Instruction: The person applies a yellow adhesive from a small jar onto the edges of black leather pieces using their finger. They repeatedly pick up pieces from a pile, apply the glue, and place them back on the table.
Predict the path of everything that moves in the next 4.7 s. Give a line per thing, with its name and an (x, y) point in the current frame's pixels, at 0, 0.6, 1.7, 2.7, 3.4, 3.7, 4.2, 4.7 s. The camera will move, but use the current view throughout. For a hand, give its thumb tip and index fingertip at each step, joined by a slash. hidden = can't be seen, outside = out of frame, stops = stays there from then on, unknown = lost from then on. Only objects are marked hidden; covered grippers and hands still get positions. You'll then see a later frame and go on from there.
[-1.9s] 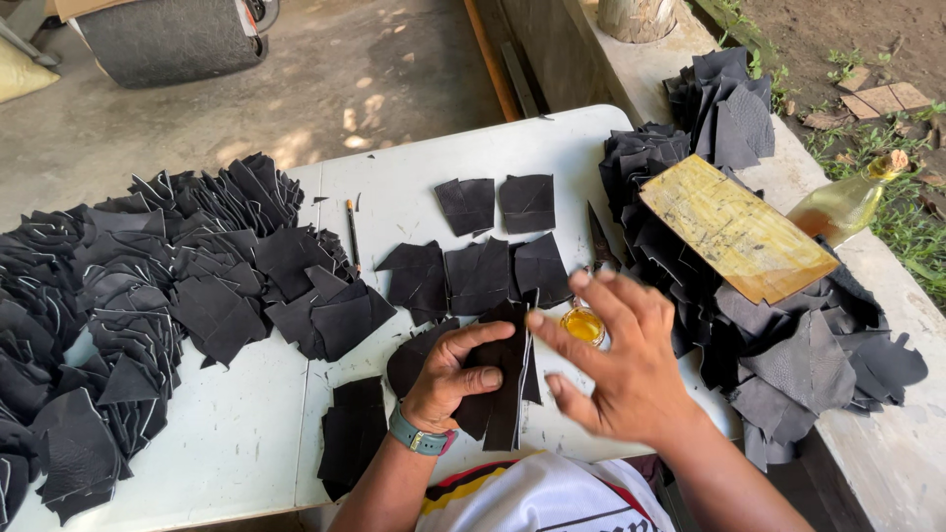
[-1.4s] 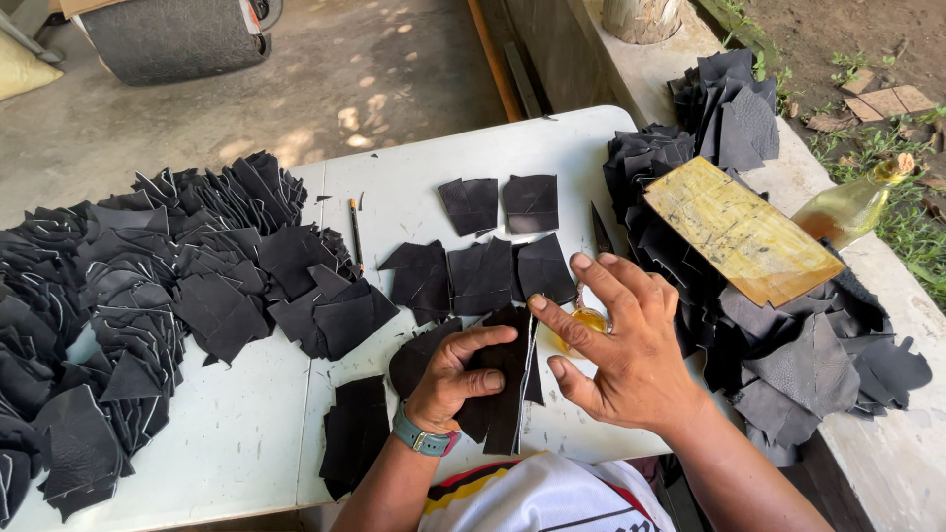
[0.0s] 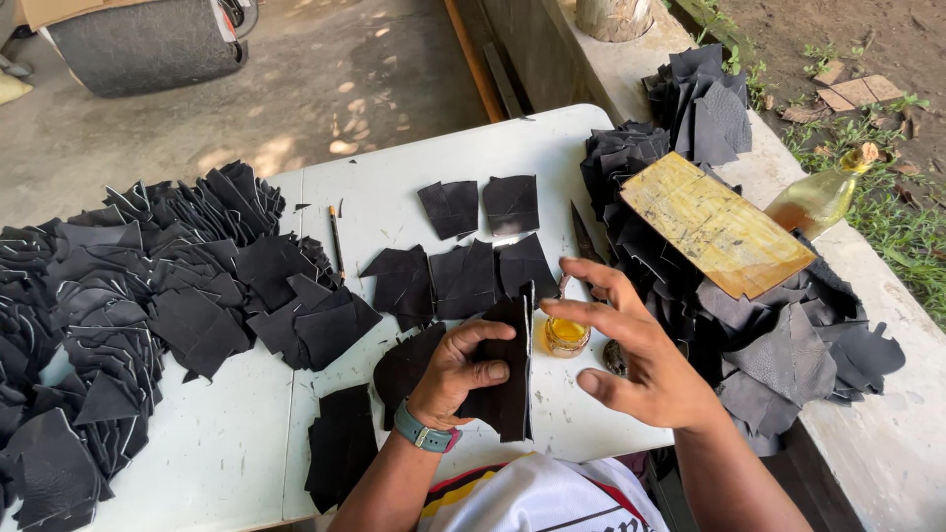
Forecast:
left hand: (506, 373)/(510, 337) (495, 368)/(501, 327) (489, 366)/(489, 333) (477, 349)/(462, 335) (480, 343)/(474, 310) (484, 341)/(480, 299) (491, 346)/(487, 306) (488, 334)/(474, 299)
right hand: (582, 383)/(552, 316) (556, 403)/(526, 347) (538, 407)/(517, 354) (574, 357)/(561, 323) (570, 360)/(560, 324) (597, 400)/(576, 359) (560, 413)/(526, 358) (532, 414)/(530, 356)

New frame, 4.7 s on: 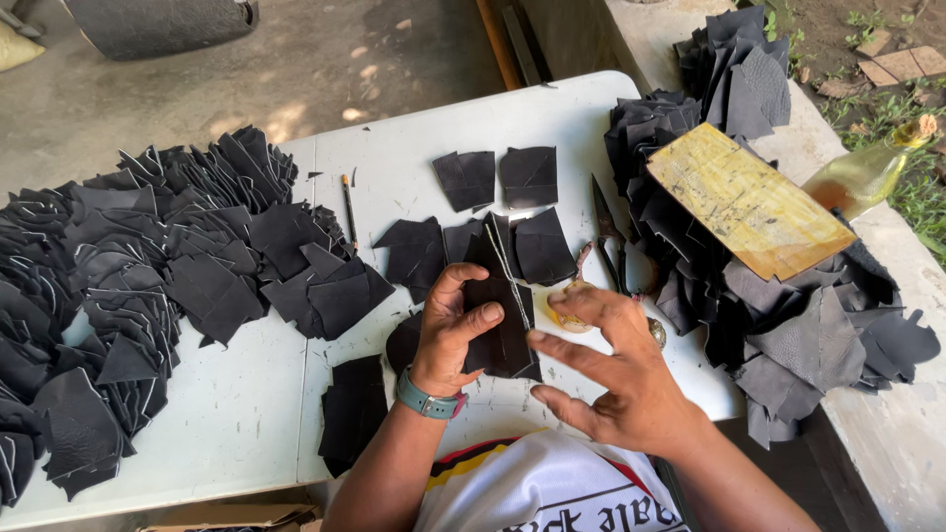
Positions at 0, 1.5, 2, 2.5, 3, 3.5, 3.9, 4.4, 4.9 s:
left hand: (500, 310)/(486, 274) (500, 330)/(476, 272) (498, 333)/(481, 278) (503, 341)/(483, 285) (510, 352)/(501, 300) (505, 345)/(498, 293) (496, 339)/(490, 288) (497, 350)/(498, 313) (498, 354)/(498, 322)
right hand: (544, 391)/(543, 332) (533, 408)/(529, 358) (535, 417)/(525, 350) (535, 401)/(534, 346) (556, 404)/(537, 340) (550, 419)/(531, 356) (551, 472)/(530, 409) (539, 423)/(527, 357) (542, 408)/(534, 351)

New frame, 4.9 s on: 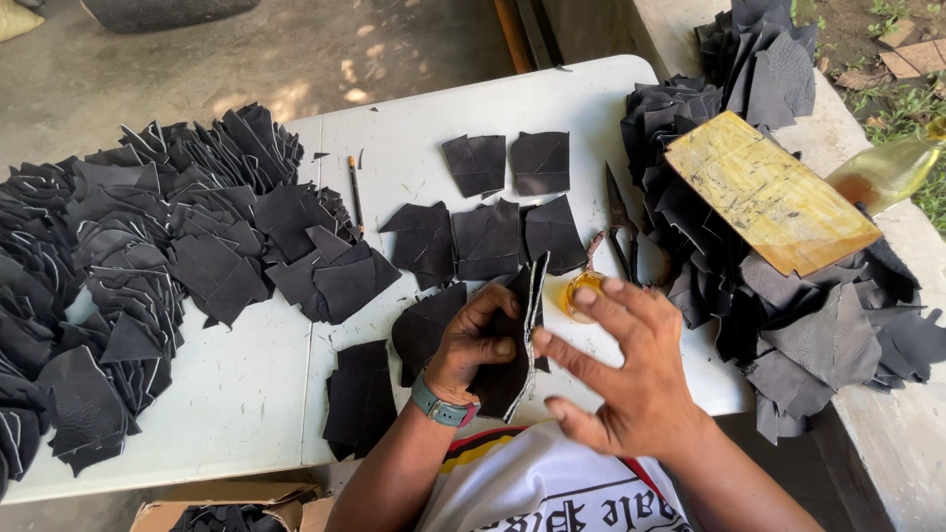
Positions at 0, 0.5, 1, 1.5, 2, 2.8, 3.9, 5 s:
small stack of black leather pieces: (510, 343) (510, 343) (417, 163) (413, 178) stops
small stack of black leather pieces: (356, 281) (356, 281) (356, 281) (356, 281) (356, 281) (347, 293) (446, 270) (500, 268)
left hand: (510, 347)/(511, 315) (516, 369)/(518, 334) (422, 173)/(412, 142) (410, 162)/(383, 130) (323, 274)/(299, 253) (365, 312)/(346, 275) (446, 270)/(439, 245) (473, 287)/(467, 255)
right hand: (556, 404)/(549, 345) (571, 344)/(571, 279) (651, 323)/(676, 254) (639, 296)/(659, 240) (595, 337)/(605, 274) (598, 338)/(594, 288) (653, 326)/(678, 261) (548, 325)/(597, 248)

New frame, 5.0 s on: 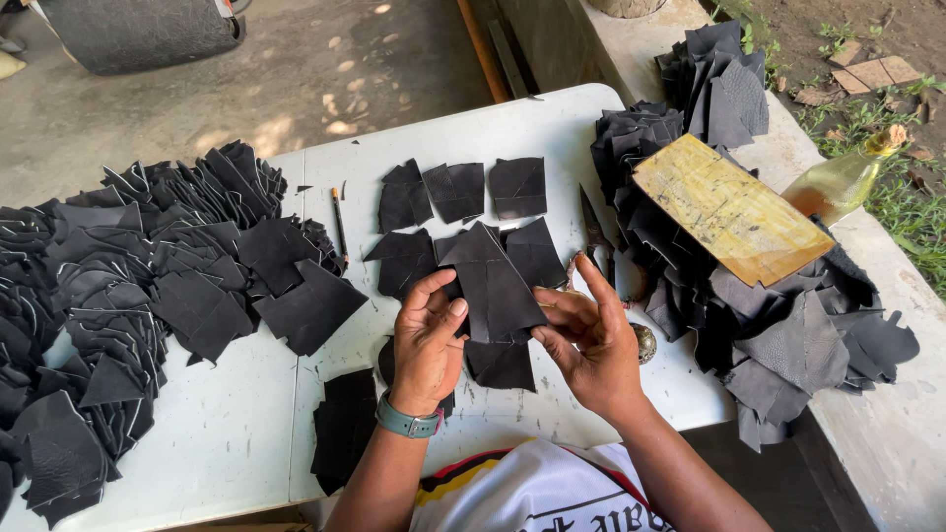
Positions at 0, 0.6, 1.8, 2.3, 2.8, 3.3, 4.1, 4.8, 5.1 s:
small stack of black leather pieces: (488, 285) (478, 291) (489, 339) (493, 350) (497, 346) (492, 339) (488, 329) (492, 328) (491, 317)
left hand: (462, 305)/(455, 274) (483, 309)/(474, 280) (484, 355)/(487, 307) (481, 364)/(489, 313) (486, 360)/(494, 313) (483, 355)/(488, 306) (484, 350)/(484, 302) (482, 353)/(486, 310) (487, 348)/(486, 301)
right hand: (538, 340)/(581, 261) (531, 331)/(573, 268) (526, 377)/(508, 323) (540, 345)/(536, 282) (544, 361)/(529, 295) (527, 380)/(514, 323) (519, 382)/(506, 326) (563, 347)/(562, 312) (594, 361)/(581, 320)

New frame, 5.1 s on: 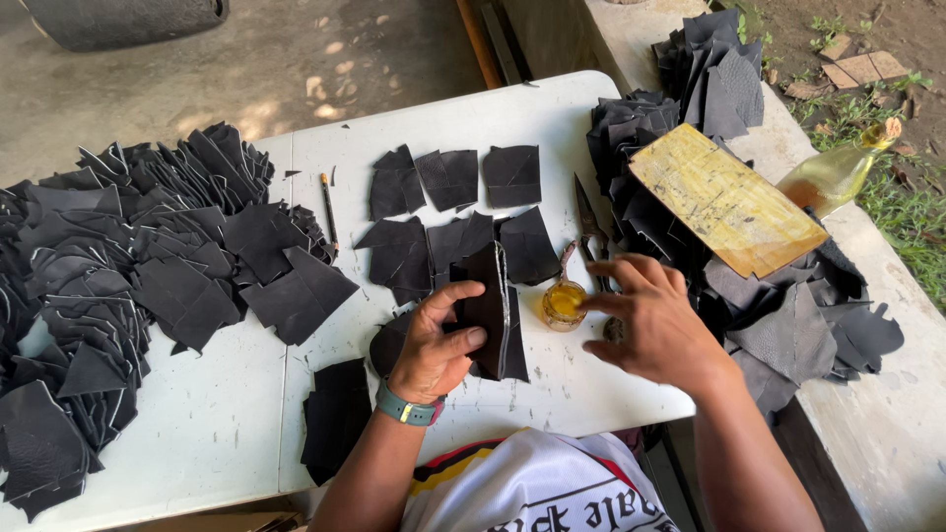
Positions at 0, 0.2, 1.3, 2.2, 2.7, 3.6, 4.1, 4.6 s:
left hand: (482, 339)/(482, 291) (497, 331)/(497, 284) (485, 330)/(483, 288) (489, 322)/(482, 280) (485, 322)/(478, 280) (486, 330)/(479, 286) (492, 322)/(485, 291) (479, 316)/(470, 281)
right hand: (590, 352)/(576, 311) (596, 408)/(572, 354) (573, 329)/(564, 301) (533, 421)/(516, 371) (533, 425)/(517, 374) (528, 402)/(516, 350) (557, 399)/(535, 362) (541, 406)/(522, 356)

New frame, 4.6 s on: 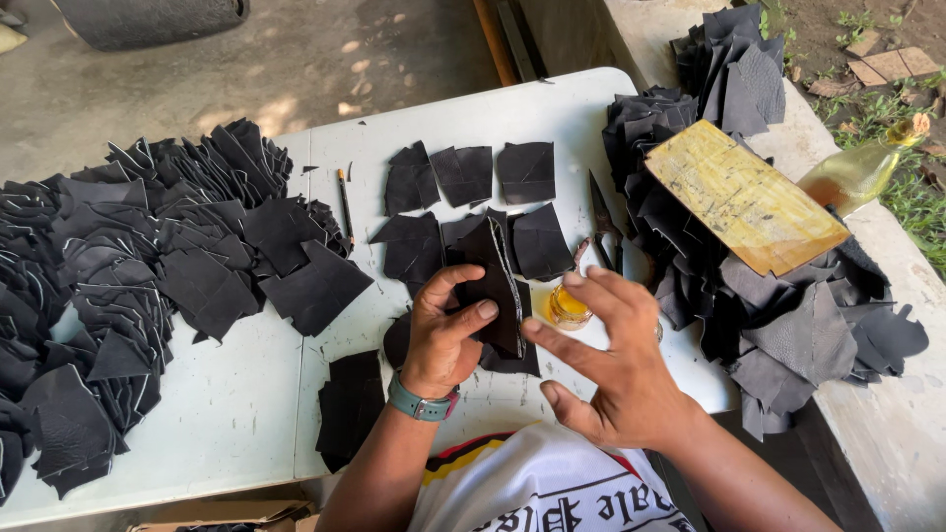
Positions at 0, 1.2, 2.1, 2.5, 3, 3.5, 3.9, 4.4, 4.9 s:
small stack of black leather pieces: (494, 288) (509, 322) (453, 318) (309, 312) (288, 380) (289, 419) stops
small stack of black leather pieces: (316, 288) (316, 288) (316, 288) (316, 288) (316, 288) (316, 288) (339, 291) (345, 296) (347, 304)
left hand: (489, 309)/(481, 274) (499, 336)/(501, 306) (450, 330)/(452, 302) (321, 322)/(309, 295) (298, 379)/(299, 350) (307, 349)/(267, 305) (339, 307)/(326, 301) (347, 308)/(328, 287) (354, 314)/(321, 300)
right hand: (549, 397)/(532, 347) (551, 376)/(541, 320) (627, 311)/(634, 260) (653, 315)/(688, 254) (629, 317)/(657, 258) (489, 378)/(482, 306) (530, 356)/(538, 283) (553, 351)/(568, 280) (556, 349)/(572, 279)

